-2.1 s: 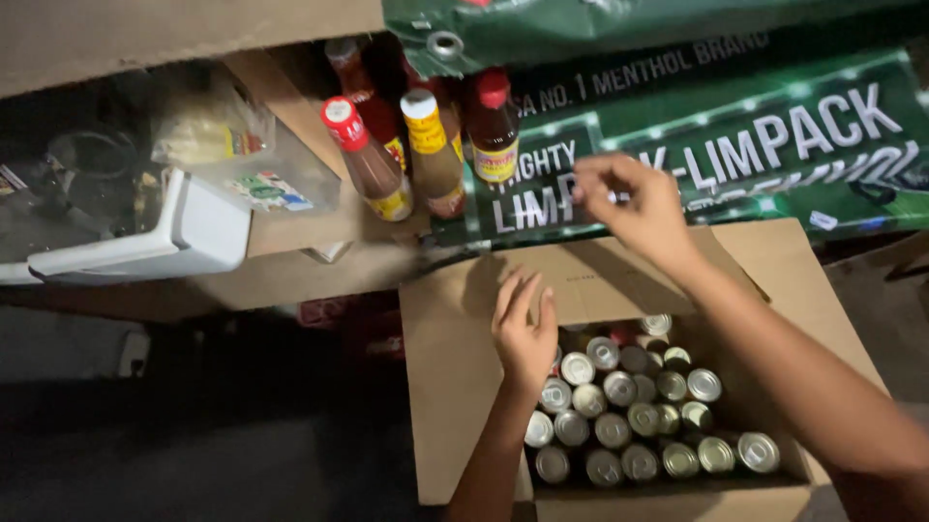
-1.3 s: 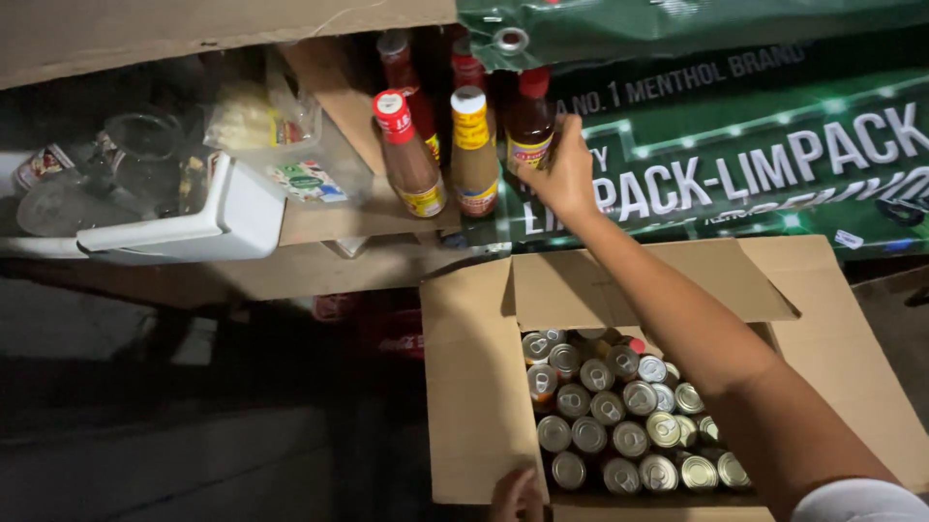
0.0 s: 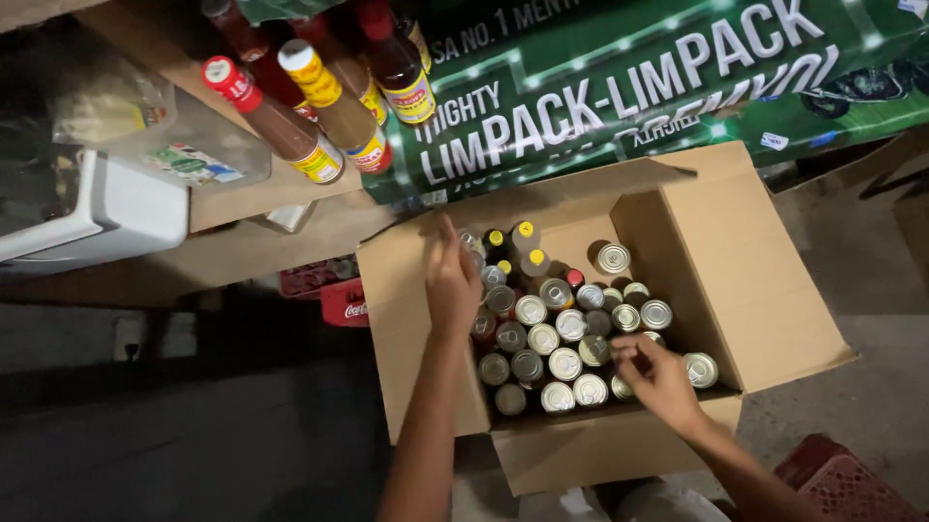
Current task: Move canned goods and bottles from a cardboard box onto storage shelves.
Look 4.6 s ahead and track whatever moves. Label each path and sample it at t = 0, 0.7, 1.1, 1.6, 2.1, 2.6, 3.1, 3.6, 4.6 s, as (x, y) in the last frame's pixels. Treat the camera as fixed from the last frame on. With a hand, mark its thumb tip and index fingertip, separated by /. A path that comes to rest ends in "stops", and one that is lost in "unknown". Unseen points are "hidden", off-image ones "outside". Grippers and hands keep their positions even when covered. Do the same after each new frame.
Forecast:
clear vinegar bottle with yellow cap: (525, 239) (525, 239) (525, 239) (525, 239) (527, 248) (548, 238) (607, 233) (600, 252) (413, 103)
cardboard box: (588, 312) (580, 288) (579, 287) (581, 285) (575, 288) (582, 289) (584, 308) (577, 304) (577, 304)
left hand: (465, 248)/(445, 215) (451, 217)/(439, 162) (457, 216)/(443, 163) (462, 214)/(445, 167) (458, 213)/(442, 167) (457, 214)/(440, 170) (466, 229)/(443, 185) (517, 279)/(495, 245) (471, 141)/(412, 131)
right hand: (620, 360)/(616, 342) (541, 271)/(536, 256) (545, 287)/(533, 265) (540, 274)/(536, 259) (528, 254)/(527, 238) (559, 248)/(553, 223) (621, 232)/(617, 208) (635, 211)/(643, 169) (426, 88)/(406, 40)

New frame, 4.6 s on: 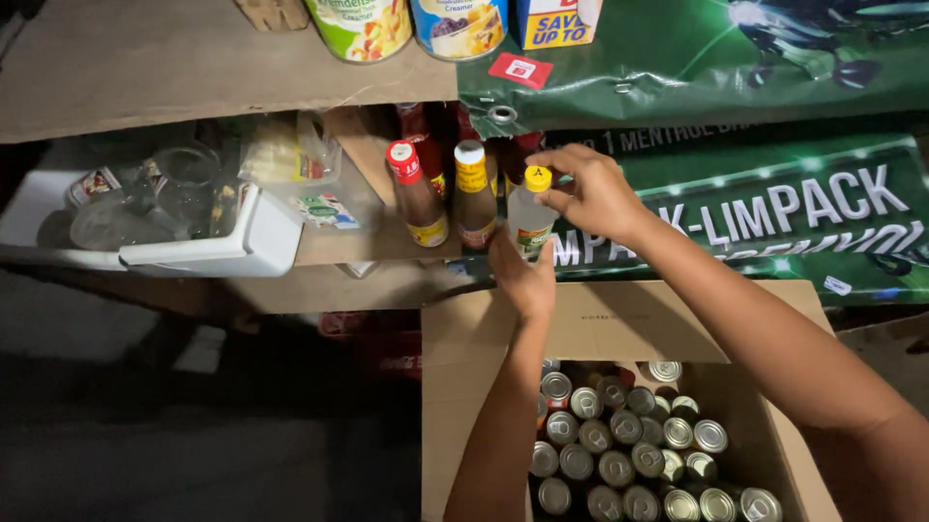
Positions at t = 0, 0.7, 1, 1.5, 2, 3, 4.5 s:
clear vinegar bottle with yellow cap: (531, 215) (521, 211) (518, 179) stops
dark sauce bottle with yellow cap: (547, 335) (547, 335) (547, 335) (547, 335) (547, 335) (525, 342) (627, 322)
cardboard box: (639, 413) (639, 413) (639, 413) (621, 415) (616, 413) (588, 391) (630, 428)
left hand: (552, 243)/(501, 226) (536, 255)/(505, 233) (556, 357)/(543, 325) (496, 325)/(505, 312) (487, 300)/(492, 288) (480, 297)/(485, 285) (625, 365)/(602, 296)
right hand: (539, 201)/(531, 162) (538, 212)/(541, 163) (606, 300)/(603, 272) (650, 398)/(645, 383) (562, 363)/(562, 356) (541, 352)/(537, 337) (686, 309)/(641, 275)

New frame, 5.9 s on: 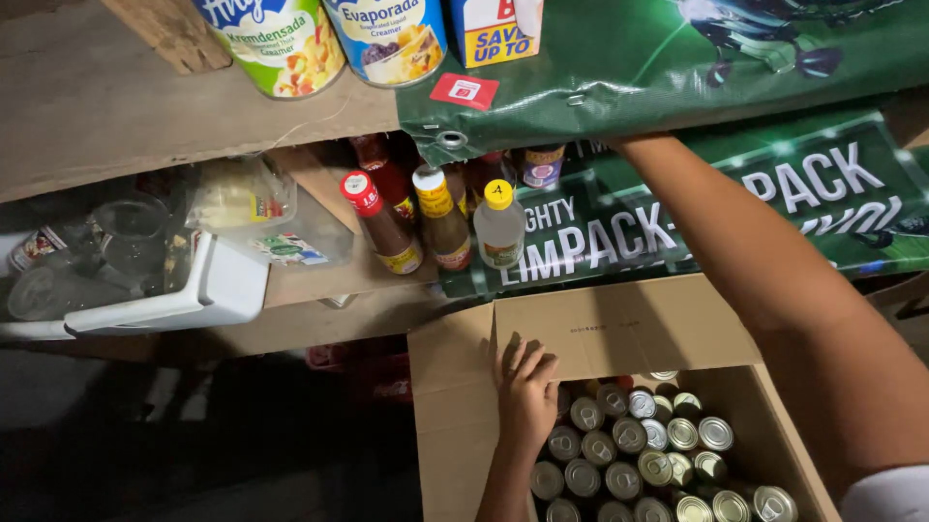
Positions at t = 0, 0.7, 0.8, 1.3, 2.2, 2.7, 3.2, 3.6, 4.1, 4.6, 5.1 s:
clear vinegar bottle with yellow cap: (582, 410) (582, 410) (582, 410) (582, 410) (572, 385) (574, 377) (644, 381) (735, 442) (672, 360) (608, 212) (571, 179)
cardboard box: (639, 413) (653, 419) (655, 428) (668, 464) (645, 423) (635, 410) (674, 466) (691, 496) (691, 496) (680, 439) (675, 422)
left hand: (551, 378)/(552, 360) (547, 369)/(546, 362) (542, 367)/(543, 359) (528, 345)/(532, 337) (517, 307)/(513, 306) (516, 301)/(512, 300) (527, 311)/(522, 314) (567, 386)/(552, 360) (653, 362)/(613, 308) (606, 365)/(598, 326) (572, 365)/(581, 344)
right hand: (563, 95)/(558, 74) (605, 174)/(602, 149) (650, 233)/(643, 212) (763, 464)/(753, 441) (567, 378)/(576, 366) (579, 380)/(585, 372) (650, 374)/(640, 343) (727, 385)/(710, 350) (679, 316)/(655, 275) (602, 182)/(598, 145) (566, 151)/(569, 123)

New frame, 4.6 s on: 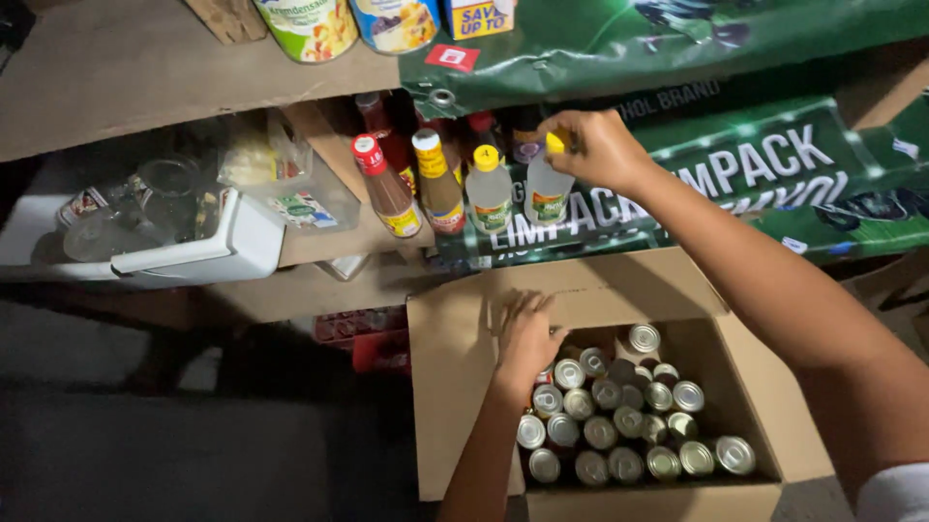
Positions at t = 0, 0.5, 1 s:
clear vinegar bottle with yellow cap: (547, 183) (527, 164) (526, 164)
left hand: (565, 330)/(558, 296) (539, 335)/(547, 317) (540, 327)/(544, 314)
right hand: (550, 163)/(546, 132) (527, 143)/(530, 119) (520, 180)/(530, 118)

